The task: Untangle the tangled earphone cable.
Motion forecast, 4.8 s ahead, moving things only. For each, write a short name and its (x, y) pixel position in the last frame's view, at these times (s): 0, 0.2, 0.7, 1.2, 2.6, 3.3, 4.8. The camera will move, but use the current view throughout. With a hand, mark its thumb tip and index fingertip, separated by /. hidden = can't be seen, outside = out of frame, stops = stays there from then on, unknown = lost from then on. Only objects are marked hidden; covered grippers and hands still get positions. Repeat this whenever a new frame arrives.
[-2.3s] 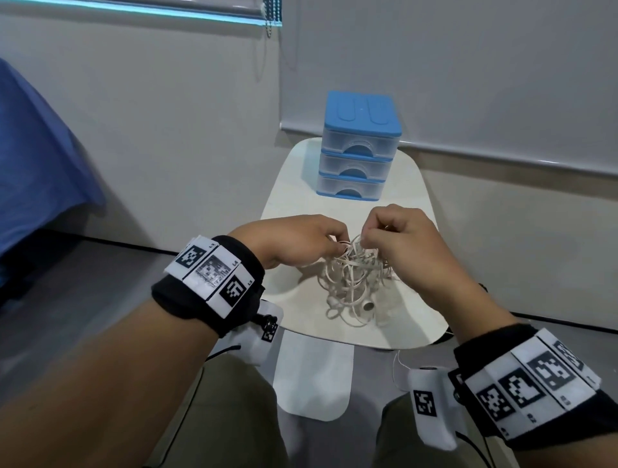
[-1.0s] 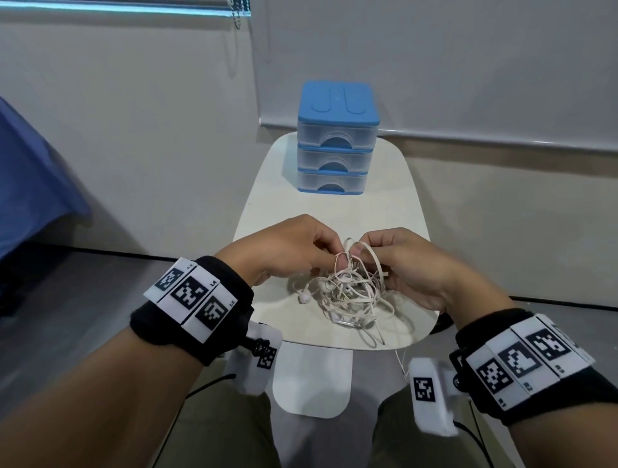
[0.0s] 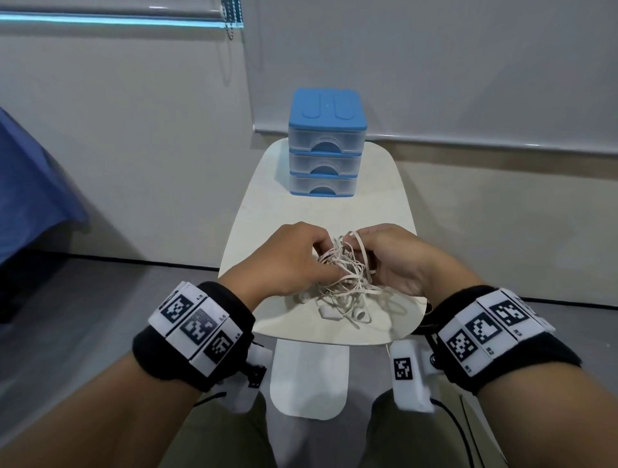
tangled white earphone cables: (345, 277) (341, 276) (337, 276) (333, 272) (326, 254) (336, 261) (337, 284)
left hand: (338, 273)/(328, 265) (334, 262)/(327, 259) (325, 254)/(326, 247) (315, 246)/(329, 232) (318, 223)/(321, 216) (317, 227)/(325, 222) (329, 250)/(337, 252)
right hand: (346, 248)/(344, 253) (344, 251)/(339, 255) (342, 242)/(351, 251) (342, 247)/(342, 251) (333, 236)/(332, 231) (347, 234)/(345, 234) (349, 248)/(351, 243)

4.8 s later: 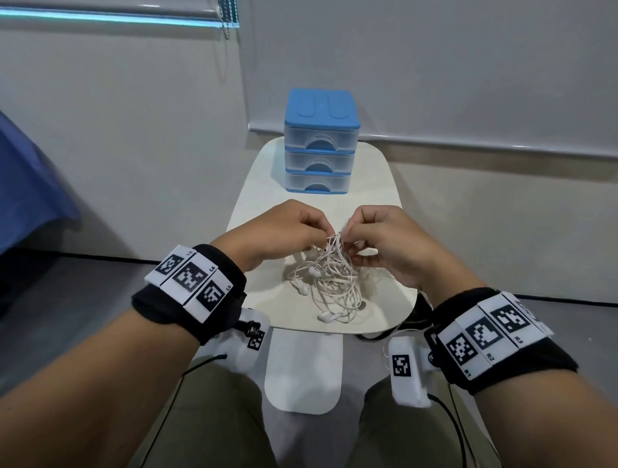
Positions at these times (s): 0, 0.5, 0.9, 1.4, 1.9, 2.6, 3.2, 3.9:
left hand: (323, 244)/(331, 246) (329, 235)/(322, 241) (323, 242)/(322, 238) (324, 239)/(322, 237) (321, 235)/(325, 231) (329, 232)/(331, 230) (326, 235)/(332, 223) (342, 242)/(335, 234)
right hand: (343, 242)/(345, 236) (343, 235)/(352, 236) (341, 236)/(353, 236) (347, 237)/(349, 230) (348, 239)/(350, 239) (354, 237)/(353, 234) (348, 234)/(345, 232) (353, 222)/(358, 226)

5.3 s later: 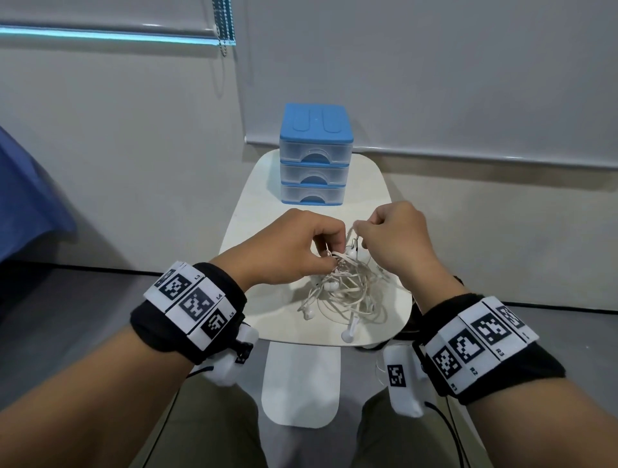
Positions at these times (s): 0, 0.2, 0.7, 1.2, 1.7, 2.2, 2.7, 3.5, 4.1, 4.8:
tangled white earphone cables: (345, 287) (344, 288) (345, 294) (322, 282) (338, 281) (320, 275) (307, 268) (303, 269) (306, 265) (317, 263)
left hand: (331, 262)/(335, 258) (331, 261)/(342, 252) (340, 260)/(336, 255) (304, 254)/(305, 254) (347, 274)/(329, 265) (306, 248)/(297, 258) (289, 249)/(293, 257) (286, 251)/(287, 261) (287, 245)/(294, 244) (320, 238)/(314, 238)
right hand: (359, 224)/(368, 239) (345, 223)/(357, 239) (342, 224)/(356, 236) (345, 202)/(361, 216) (322, 199)/(321, 212) (351, 287)/(353, 271) (380, 196)/(380, 221) (394, 132)/(395, 159) (346, 222)/(349, 241) (372, 187)/(373, 203)

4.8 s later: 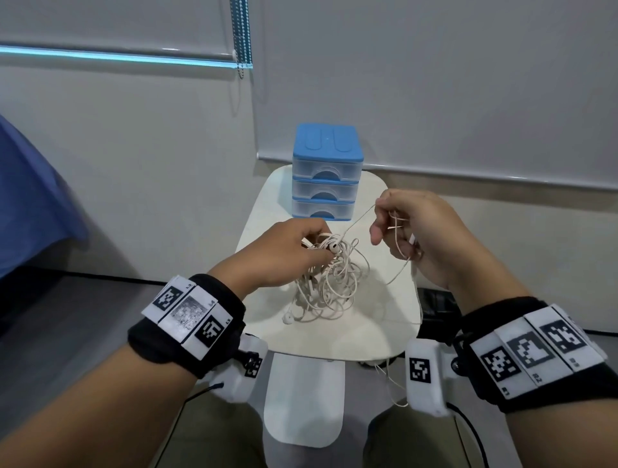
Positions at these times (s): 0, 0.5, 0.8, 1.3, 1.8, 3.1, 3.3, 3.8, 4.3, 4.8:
tangled white earphone cables: (329, 278) (328, 282) (328, 287) (319, 281) (304, 274) (310, 289) (317, 292) (323, 297) (313, 273) (310, 264)
left hand: (333, 253)/(327, 254) (331, 255)/(316, 259) (332, 265)/(326, 263) (311, 255)/(315, 255) (292, 243)/(292, 246) (327, 257)/(318, 257) (322, 255)/(315, 260) (334, 271)/(329, 270) (338, 212)/(347, 225) (328, 197)/(333, 207)
right hand: (384, 206)/(386, 222) (337, 233)/(344, 241) (343, 242)/(349, 250) (350, 235)/(352, 243) (360, 284)/(382, 287) (390, 153)/(391, 166) (370, 186)/(373, 193) (350, 208)/(354, 223) (336, 265)/(338, 265) (367, 226)/(353, 233)

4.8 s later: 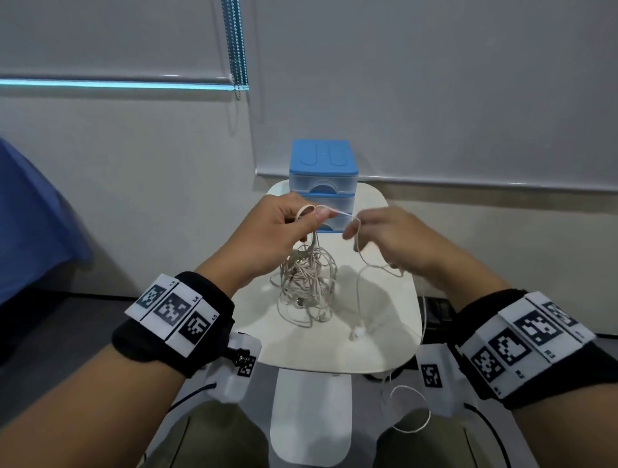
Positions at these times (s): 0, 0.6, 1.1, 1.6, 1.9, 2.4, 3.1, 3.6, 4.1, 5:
tangled white earphone cables: (308, 276) (318, 279) (329, 291) (331, 295) (332, 292) (327, 288) (323, 292) (328, 293) (330, 294) (335, 295)
left hand: (323, 210)/(328, 219) (330, 206)/(330, 229) (332, 256)/(333, 259) (339, 263)/(338, 266) (330, 241)/(331, 249) (325, 226)/(333, 226) (321, 234)/(327, 232) (330, 269)/(340, 253) (335, 277)/(326, 270) (341, 265)/(333, 268)
right hand: (363, 237)/(349, 244) (348, 185)/(340, 224) (373, 190)/(357, 219) (362, 245)/(349, 249) (370, 209)/(345, 244) (341, 284)/(344, 283) (338, 266)/(335, 261) (340, 241)/(344, 246) (351, 226)/(351, 233) (361, 225)/(360, 230)

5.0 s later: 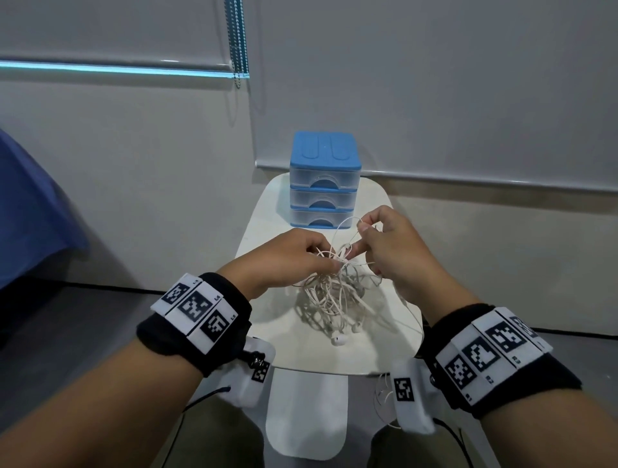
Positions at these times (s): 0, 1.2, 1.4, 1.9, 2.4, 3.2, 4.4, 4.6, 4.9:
tangled white earphone cables: (334, 294) (324, 300) (323, 298) (324, 298) (326, 300) (330, 299) (337, 299) (348, 304) (342, 307)
left hand: (341, 263)/(332, 267) (337, 277)/(321, 272) (334, 279)/(319, 271) (335, 288)/(318, 272) (342, 269)/(334, 265) (334, 256)/(327, 267) (323, 243)/(324, 246) (360, 281)/(375, 268) (341, 288)/(346, 288)
right hand: (363, 223)/(362, 228) (341, 257)/(344, 252) (343, 254)/(344, 249) (334, 259)/(326, 254) (345, 261)/(348, 262) (356, 274)/(363, 271) (354, 205)/(352, 223) (359, 123)/(361, 164) outside/(464, 42)

